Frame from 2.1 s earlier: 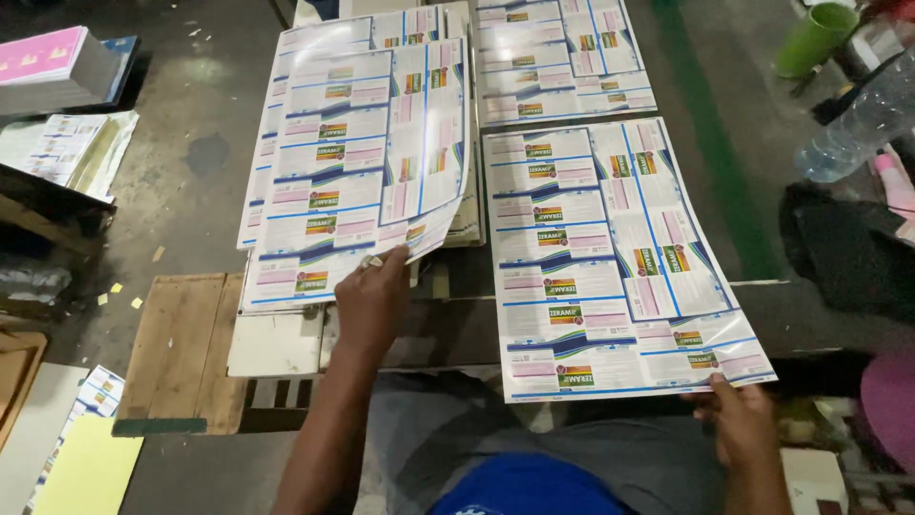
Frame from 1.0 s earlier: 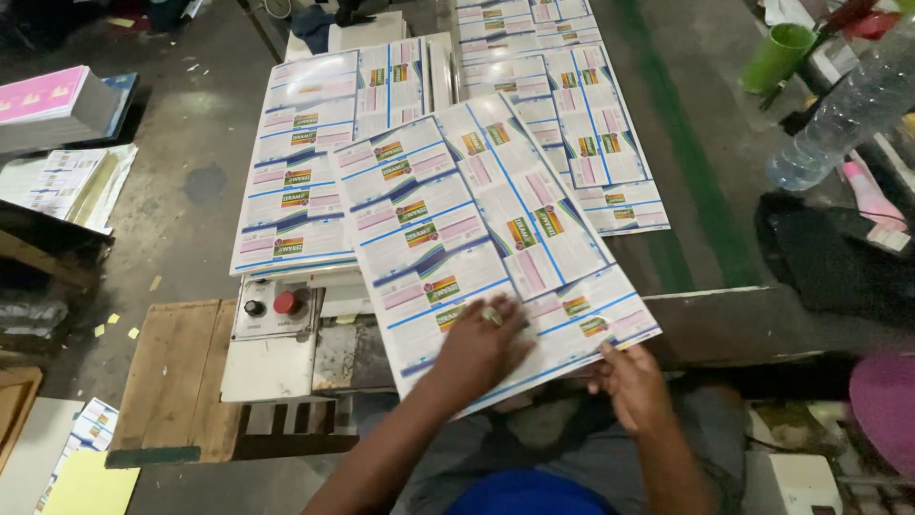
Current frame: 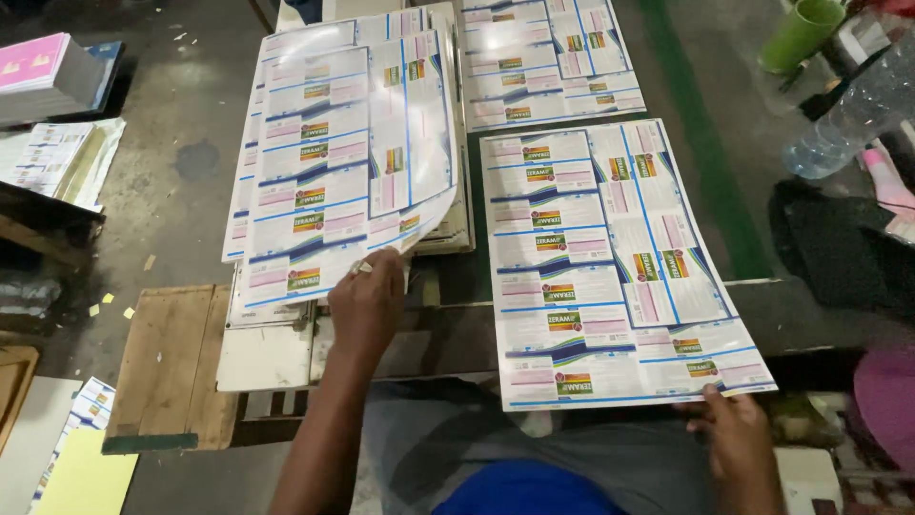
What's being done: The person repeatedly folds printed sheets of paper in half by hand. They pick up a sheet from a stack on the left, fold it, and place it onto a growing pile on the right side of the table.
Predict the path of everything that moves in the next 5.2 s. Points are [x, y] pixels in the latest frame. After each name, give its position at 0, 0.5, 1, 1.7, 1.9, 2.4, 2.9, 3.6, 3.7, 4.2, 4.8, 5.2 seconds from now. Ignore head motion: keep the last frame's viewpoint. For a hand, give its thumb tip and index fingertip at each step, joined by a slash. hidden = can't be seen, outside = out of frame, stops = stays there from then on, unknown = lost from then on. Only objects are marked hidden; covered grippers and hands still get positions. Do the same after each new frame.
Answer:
printed paper sheet: [608, 262] [584, 194] [538, 76] [538, 76] [538, 76] [538, 76] [538, 76] hidden hidden hidden hidden hidden
printed paper sheet: [355, 164] [375, 190] [474, 246] [616, 277] [612, 274] [583, 214] [540, 80] stops
printed paper sheet: hidden hidden [327, 128] [339, 149] [342, 162] [365, 188] [450, 259] [597, 292] [613, 285] [585, 267] [555, 182] [555, 182]
printed paper sheet: hidden hidden hidden hidden hidden hidden [331, 141] [331, 141] [331, 141] [349, 184] [371, 220] [456, 260]
left hand: [395, 261]/[391, 259] [439, 295]/[436, 289] [555, 366]/[552, 333] [373, 261]/[372, 244] [379, 254]/[377, 247] [418, 281]/[415, 277] [549, 373]/[546, 355] [407, 257]/[379, 221] [391, 257]/[375, 229] [397, 287]/[400, 271] [451, 323]/[457, 303] [554, 373]/[551, 335]
right hand: [711, 386]/[703, 382] [677, 319]/[682, 298] [604, 351]/[592, 345] [736, 400]/[727, 393] [727, 400]/[718, 392] [682, 319]/[681, 306] [583, 363]/[569, 349] [721, 383]/[713, 373] [737, 395]/[730, 385] [700, 377]/[692, 370] [653, 344]/[655, 322] [599, 351]/[585, 346]

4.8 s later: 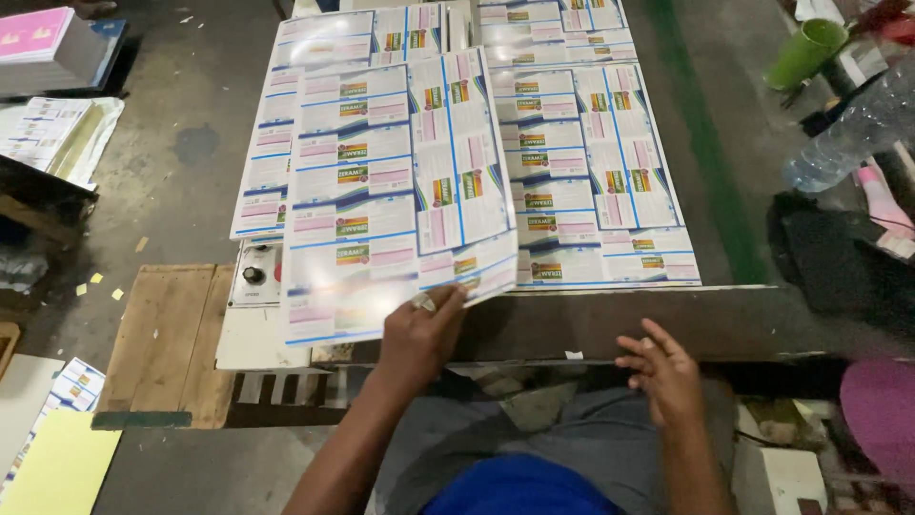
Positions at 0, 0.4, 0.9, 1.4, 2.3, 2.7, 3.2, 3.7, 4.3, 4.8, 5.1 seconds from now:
printed paper sheet: [400, 189] [476, 236] [581, 269] [618, 267] outside stops
printed paper sheet: hidden [341, 112] [341, 112] [361, 144] [434, 213] [512, 249] [611, 266] [627, 271] [574, 171] [553, 86] [553, 86]
printed paper sheet: hidden hidden hidden hidden [346, 107] [346, 107] [346, 107] [379, 146] [354, 200] [439, 215] [511, 230]
left hand: [456, 309]/[463, 290] [555, 363]/[554, 325] [419, 246]/[386, 199] [402, 247]/[402, 234] [522, 340]/[526, 317] [530, 327]/[526, 296] [406, 251]/[376, 210] [401, 252]/[401, 245] [440, 279]/[438, 272] [530, 348]/[533, 324] [510, 319]/[508, 292]
right hand: [649, 342]/[652, 321] [597, 346]/[583, 341] [711, 378]/[704, 369] [729, 401]/[719, 394] [591, 351]/[583, 332] [631, 352]/[620, 350] [727, 385]/[723, 374] [730, 399]/[722, 398] [658, 241]/[650, 246] [561, 346]/[548, 332] [636, 338]/[628, 327]

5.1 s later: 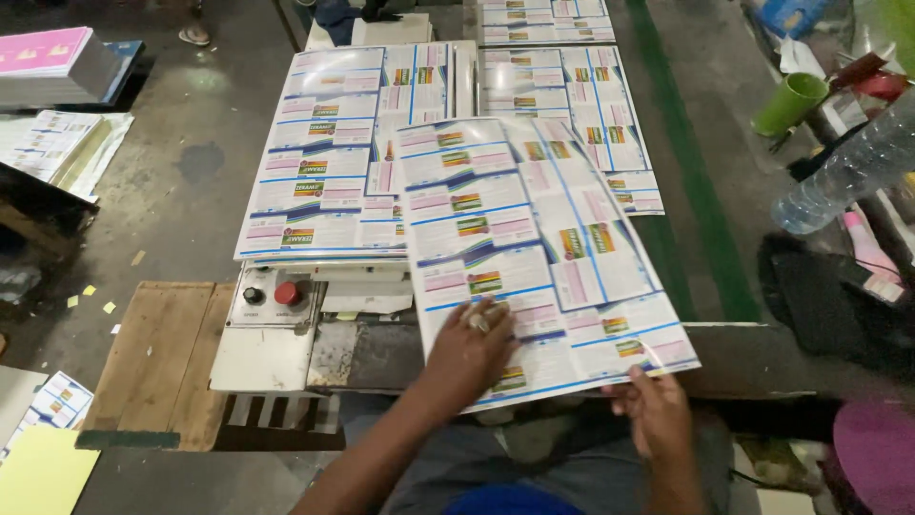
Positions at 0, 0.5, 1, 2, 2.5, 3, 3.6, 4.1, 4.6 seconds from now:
printed paper sheet: [532, 257] [617, 298] [577, 217] outside outside outside outside outside hidden
printed paper sheet: [350, 146] [350, 146] [359, 150] [446, 197] [558, 219] [575, 196] outside stops
printed paper sheet: hidden hidden hidden [328, 96] [328, 96] [364, 103] [366, 102] [473, 129] [594, 206]
left hand: [513, 345]/[511, 319] [419, 258]/[402, 227] [407, 261]/[403, 246] [524, 330]/[518, 301] [431, 277]/[400, 232] [395, 254]/[400, 241] [406, 253]/[412, 241] [521, 328]/[515, 299] [425, 262]/[402, 228]
right hand: [634, 368]/[626, 357] [713, 425]/[706, 419] [656, 316]/[650, 311] [558, 320]/[548, 310] [661, 356]/[653, 353] [677, 357]/[671, 354] [634, 298]/[649, 290] [572, 323]/[563, 316] [701, 363]/[696, 357]

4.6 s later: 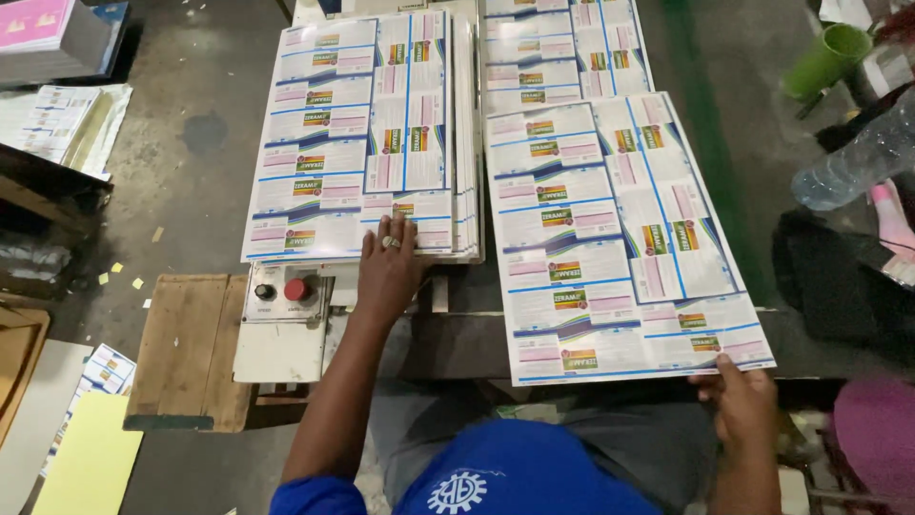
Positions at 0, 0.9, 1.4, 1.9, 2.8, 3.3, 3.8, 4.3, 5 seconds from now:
printed paper sheet: [612, 236] [561, 53] [561, 53] [561, 53] [561, 53] [561, 53] hidden hidden hidden
printed paper sheet: [357, 132] [382, 182] [468, 231] [586, 248] [587, 196] [571, 71] stops
printed paper sheet: hidden hidden [342, 132] [342, 132] [381, 170] [449, 227] [532, 236] [622, 250] [550, 42]
printed paper sheet: hidden hidden hidden hidden hidden [340, 132] [340, 132] [356, 137] [369, 177]
left hand: [431, 257]/[406, 221] [441, 288]/[440, 272] [551, 355]/[547, 327] [432, 270]/[398, 219] [421, 271]/[422, 258] [539, 347]/[535, 331] [434, 262]/[428, 244] [396, 253]/[394, 237] [419, 284]/[420, 274]
right hand: [719, 355]/[715, 349] [667, 306]/[679, 294] [582, 327]/[573, 317] [711, 348]/[705, 341] [674, 287]/[668, 283] [562, 349]/[548, 336] [661, 332]/[654, 322] [726, 379]/[721, 366] [670, 313]/[683, 299]

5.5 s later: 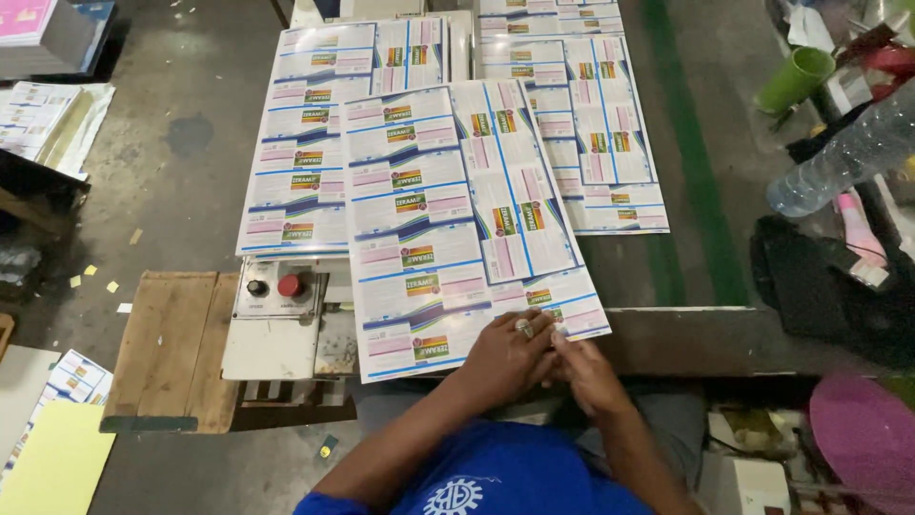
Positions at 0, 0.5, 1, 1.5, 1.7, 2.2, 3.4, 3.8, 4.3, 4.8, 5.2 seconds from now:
printed paper sheet: [460, 226] [566, 243] [605, 264] [582, 202] [579, 185] [549, 42] [549, 42] [549, 42] [549, 42] [549, 42] hidden
printed paper sheet: [332, 132] [332, 132] [355, 134] [374, 154] [381, 172] [446, 229] [582, 255] [578, 196] [564, 119] [582, 16] [582, 16]
printed paper sheet: hidden hidden hidden hidden hidden [325, 125] [350, 139] [353, 138] [344, 127] [361, 127] [486, 208]
left hand: [548, 351]/[551, 324] [427, 261]/[407, 225] [403, 248]/[399, 237] [413, 251]/[408, 253] [415, 276]/[413, 277] [548, 352]/[547, 333] [393, 254]/[388, 260] [391, 263]/[390, 257] [395, 261]/[395, 243] [401, 247]/[401, 232] [532, 327]/[527, 303]
right hand: [558, 339]/[541, 344] [667, 344]/[659, 339] [702, 380]/[695, 375] [652, 299]/[648, 294] [650, 301]/[649, 288] [563, 339]/[544, 337] [688, 361]/[684, 356] [663, 292]/[657, 288] [632, 206]/[625, 202] [577, 233]/[576, 219] [563, 302]/[552, 295]

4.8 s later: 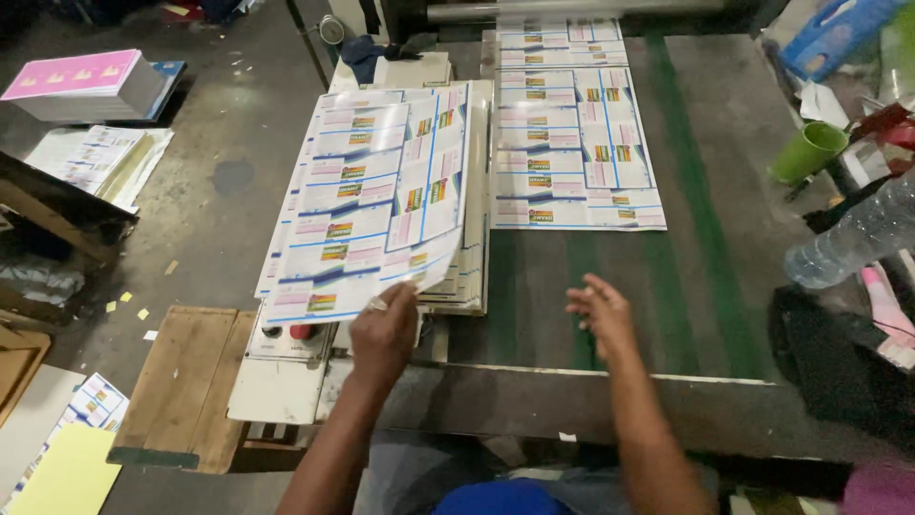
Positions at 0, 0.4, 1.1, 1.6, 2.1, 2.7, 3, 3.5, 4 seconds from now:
printed paper sheet: [377, 200] [476, 301] [585, 282] [549, 191] stops
printed paper sheet: hidden [354, 204] [354, 204] [363, 211] [452, 282] [607, 306] [584, 284] [574, 242] [574, 242]
printed paper sheet: hidden hidden hidden hidden [343, 211] [343, 211] [356, 228] [369, 310] [465, 317]
left hand: [412, 300]/[413, 286] [538, 387]/[534, 362] [418, 306]/[403, 283] [411, 305]/[412, 293] [523, 377]/[523, 358] [435, 318]/[406, 275] [403, 298]/[406, 283] [454, 343]/[455, 330] [520, 392]/[519, 378]
right hand: [588, 291]/[588, 276] [572, 361]/[561, 353] [666, 334]/[659, 329] [622, 315]/[625, 302] [567, 353]/[557, 349] [703, 404]/[698, 394] [673, 355]/[666, 348] [611, 363]/[609, 345] [579, 369]/[566, 364]

